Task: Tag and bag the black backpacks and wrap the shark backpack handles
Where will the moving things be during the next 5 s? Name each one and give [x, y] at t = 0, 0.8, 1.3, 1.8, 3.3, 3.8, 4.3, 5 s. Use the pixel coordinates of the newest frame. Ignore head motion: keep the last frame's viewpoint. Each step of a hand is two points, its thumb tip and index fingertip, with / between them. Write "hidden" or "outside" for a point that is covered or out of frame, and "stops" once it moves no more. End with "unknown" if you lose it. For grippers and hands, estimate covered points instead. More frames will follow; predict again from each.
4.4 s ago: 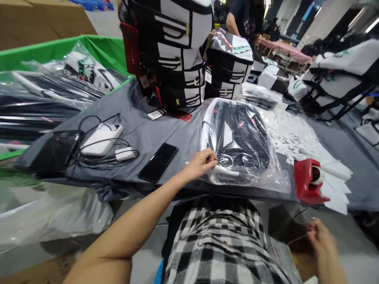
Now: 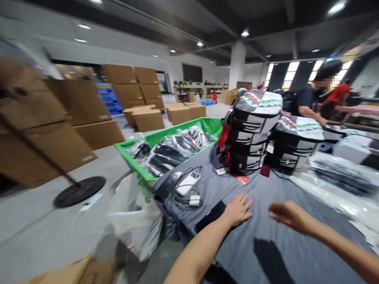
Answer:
black and white shark backpack: [257, 110] [256, 110] [260, 110] [352, 162] hidden [309, 235] stops
left hand: [253, 213]/[253, 201] [257, 216]/[252, 201] [258, 215]/[252, 200] [261, 211]/[260, 204] unknown

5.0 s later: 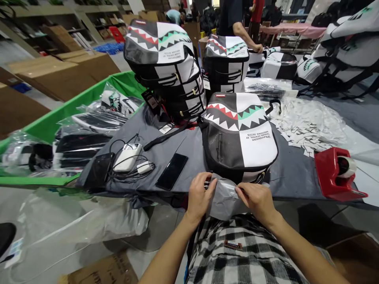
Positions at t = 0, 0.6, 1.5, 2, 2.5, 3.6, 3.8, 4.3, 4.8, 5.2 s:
white wrapping paper sheet: [225, 199] [231, 197] [251, 194] [250, 188] [253, 190] [249, 185] [248, 184] [241, 190] [237, 192] [239, 193]
left hand: [216, 180]/[215, 179] [229, 191]/[234, 190] [230, 190]/[240, 185] [230, 190]/[238, 186] [231, 190]/[236, 188] [228, 189]/[242, 187] [228, 189]/[242, 186] [229, 189]/[235, 188] [224, 188]/[227, 189] [223, 187]/[226, 188]
right hand: [237, 186]/[237, 190] [244, 194]/[243, 187] [260, 185]/[264, 182] [264, 171]/[269, 177] [272, 181]/[270, 177] [265, 174]/[270, 176] [260, 183]/[258, 179] [256, 188]/[251, 187] [253, 189]/[249, 187] [253, 185]/[253, 189]

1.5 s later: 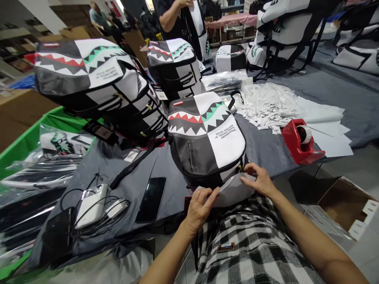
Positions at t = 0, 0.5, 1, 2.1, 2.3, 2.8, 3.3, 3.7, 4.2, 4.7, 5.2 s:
white wrapping paper sheet: [233, 190] [231, 184] [233, 186] [230, 181] [228, 182] [224, 189] [221, 193] [224, 193] [211, 153] [222, 150] [216, 158]
left hand: [213, 195]/[219, 187] [213, 194]/[219, 188] [214, 194]/[217, 190] [211, 193]/[223, 187] [211, 194]/[222, 186] [212, 194]/[216, 190] [208, 195]/[210, 194] [206, 193]/[210, 194] [197, 167]/[181, 160] [204, 169]/[200, 164] [186, 166]/[194, 166]
right hand: [239, 178]/[243, 173] [239, 164]/[246, 166] [248, 170]/[244, 167] [241, 166]/[246, 166] [240, 175]/[236, 173] [238, 181]/[233, 182] [236, 184]/[231, 183] [234, 180]/[236, 183] [224, 154]/[236, 139] [238, 138]/[246, 147] [241, 153]/[242, 160]

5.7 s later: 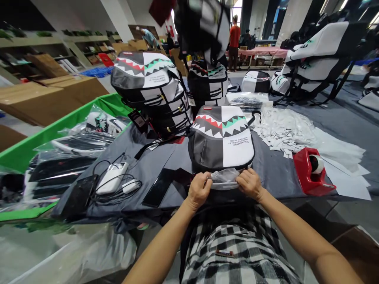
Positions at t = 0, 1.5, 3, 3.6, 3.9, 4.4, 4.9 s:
white wrapping paper sheet: [224, 180] [233, 186] [234, 187] [243, 186] [243, 185] [246, 183] [224, 191]
left hand: [207, 181]/[212, 182] [224, 188]/[218, 186] [221, 194]/[217, 195] [234, 190]/[230, 190] [242, 190]/[235, 199] [237, 193]/[232, 193] [214, 188]/[207, 185]
right hand: [237, 180]/[235, 182] [246, 180]/[247, 182] [249, 178]/[250, 181] [253, 181]/[255, 180] [248, 177]/[249, 180] [252, 178]/[252, 178] [235, 190]/[234, 185]

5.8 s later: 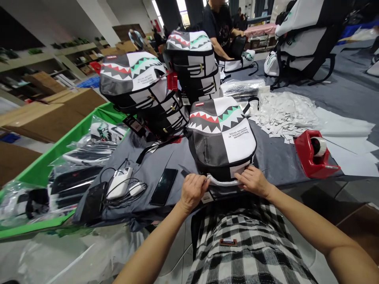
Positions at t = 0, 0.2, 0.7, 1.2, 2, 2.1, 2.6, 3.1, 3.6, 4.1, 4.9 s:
white wrapping paper sheet: [224, 183] [237, 178] [244, 173] [250, 175] [247, 168] [247, 168] [246, 168] [236, 180] [234, 180] [249, 167] [253, 172]
left hand: [211, 178]/[209, 179] [231, 174]/[232, 177] [252, 177]/[247, 189] [247, 183]/[244, 191] [244, 174]/[245, 177] [244, 175]/[245, 176] [241, 177]/[242, 174] [224, 183]/[231, 183] [219, 183]/[229, 181] [257, 165]/[252, 180] [248, 181]/[247, 180]
right hand: [237, 180]/[233, 175] [240, 183]/[234, 172] [250, 177]/[244, 170] [249, 172]/[251, 172] [252, 165]/[251, 171] [253, 167]/[250, 172] [251, 172]/[249, 165] [238, 179]/[235, 175] [237, 176]/[235, 176] [238, 179]/[239, 177] [333, 161]/[328, 167]

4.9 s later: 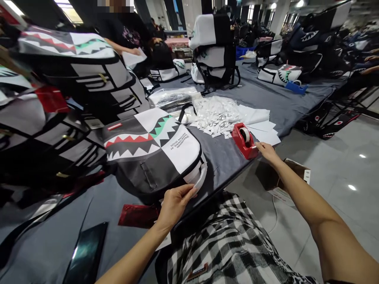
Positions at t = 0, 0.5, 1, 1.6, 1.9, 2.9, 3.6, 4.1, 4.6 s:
white wrapping paper sheet: [201, 177] [201, 179] [202, 178] [201, 178] [201, 177] [200, 179] [201, 175] [201, 178] [191, 192]
left hand: [198, 189]/[199, 187] [198, 190]/[197, 188] [198, 190]/[198, 188] [198, 190]/[198, 188] [198, 190]/[198, 188] [197, 190]/[199, 189] [196, 190]/[200, 186] [195, 191]/[199, 186] [162, 213]/[166, 210]
right hand: [255, 141]/[255, 146] [253, 140]/[254, 145] [262, 146]/[262, 149] [252, 142]/[256, 149] [256, 143]/[261, 150] [197, 193]/[200, 196] [197, 195]/[196, 193] [199, 189]/[198, 189] [197, 206]/[197, 209]

